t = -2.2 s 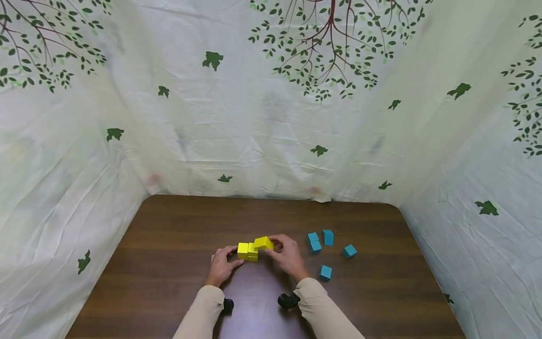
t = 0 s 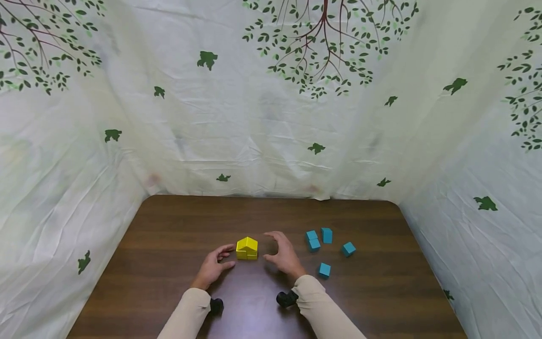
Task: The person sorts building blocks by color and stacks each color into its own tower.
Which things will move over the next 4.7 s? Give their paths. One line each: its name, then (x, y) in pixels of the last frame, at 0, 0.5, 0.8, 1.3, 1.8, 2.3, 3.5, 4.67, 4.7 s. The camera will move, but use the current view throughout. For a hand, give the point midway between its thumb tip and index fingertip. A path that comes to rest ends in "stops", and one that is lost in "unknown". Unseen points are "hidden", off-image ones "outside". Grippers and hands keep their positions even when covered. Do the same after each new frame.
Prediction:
blue cube block: (314, 245) (314, 245) (314, 245) (314, 245) (316, 244) (315, 246) (287, 250) (281, 251) (281, 250)
left hand: (227, 254) (205, 241) (230, 217) (302, 220) (305, 244) (305, 246) (277, 249) (272, 250) (272, 250)
right hand: (256, 245) (285, 235) (300, 231) (311, 237) (309, 243) (309, 246) (281, 250) (276, 251) (276, 251)

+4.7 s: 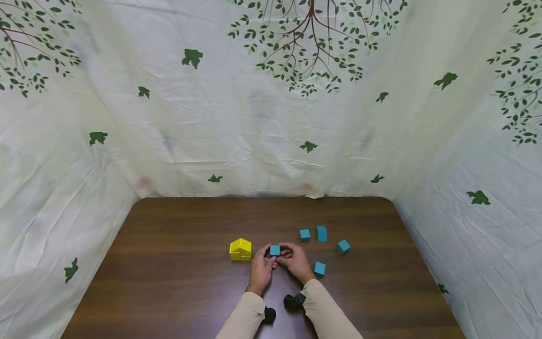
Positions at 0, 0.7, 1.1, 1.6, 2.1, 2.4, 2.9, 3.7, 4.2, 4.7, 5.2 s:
blue cube block: (305, 234) (305, 234) (305, 234) (305, 234) (306, 238) (306, 238) (304, 240) (288, 248) stops
right hand: (270, 251) (271, 251) (289, 234) (294, 234) (298, 239) (298, 240) (296, 241) (282, 249) stops

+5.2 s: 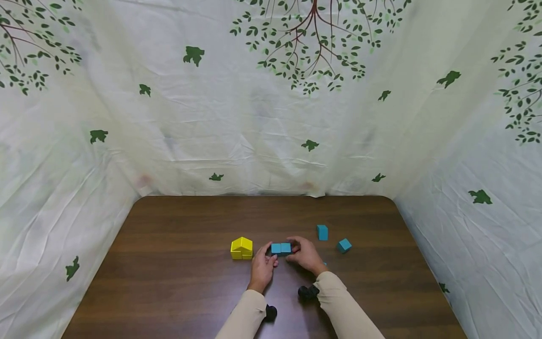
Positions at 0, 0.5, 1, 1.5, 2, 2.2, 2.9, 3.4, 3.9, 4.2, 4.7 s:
blue cube block: (345, 245) (345, 245) (345, 245) (344, 245) (344, 246) (344, 246) (335, 244) (318, 241) (299, 238) (289, 239) (279, 242)
right hand: (279, 247) (311, 233) (335, 241) (335, 246) (336, 248) (336, 248) (327, 244) (310, 241) (291, 239) (283, 239) (273, 242)

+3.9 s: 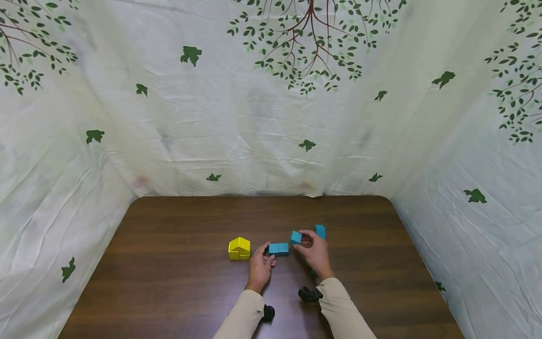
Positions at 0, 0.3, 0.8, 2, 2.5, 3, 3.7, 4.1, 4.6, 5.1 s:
blue cube block: (296, 237) (287, 239) (277, 241) stops
blue cube block: (318, 266) (318, 266) (318, 266) (318, 266) (318, 266) (318, 266) (319, 263) (320, 264) (317, 262) (306, 251)
right hand: (289, 239) (280, 239) (271, 241) (268, 244) (286, 244) (303, 259) (308, 265) (310, 265) (307, 264) (297, 251)

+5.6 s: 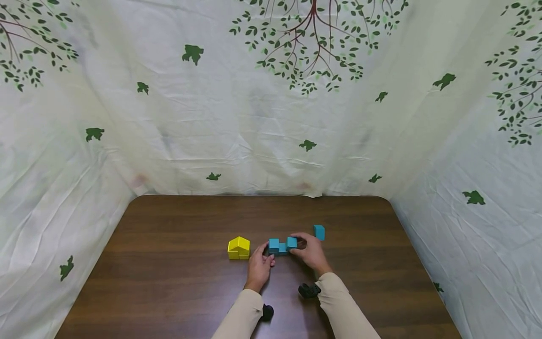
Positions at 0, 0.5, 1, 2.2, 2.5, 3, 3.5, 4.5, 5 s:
blue triangular roof block: (319, 233) (319, 233) (319, 233) (319, 233) (318, 231) (313, 230) (311, 232) (302, 235) (286, 236)
right hand: (283, 243) (277, 242) (275, 243) (312, 234) (309, 232) (308, 234) (307, 235) (298, 237) (284, 237)

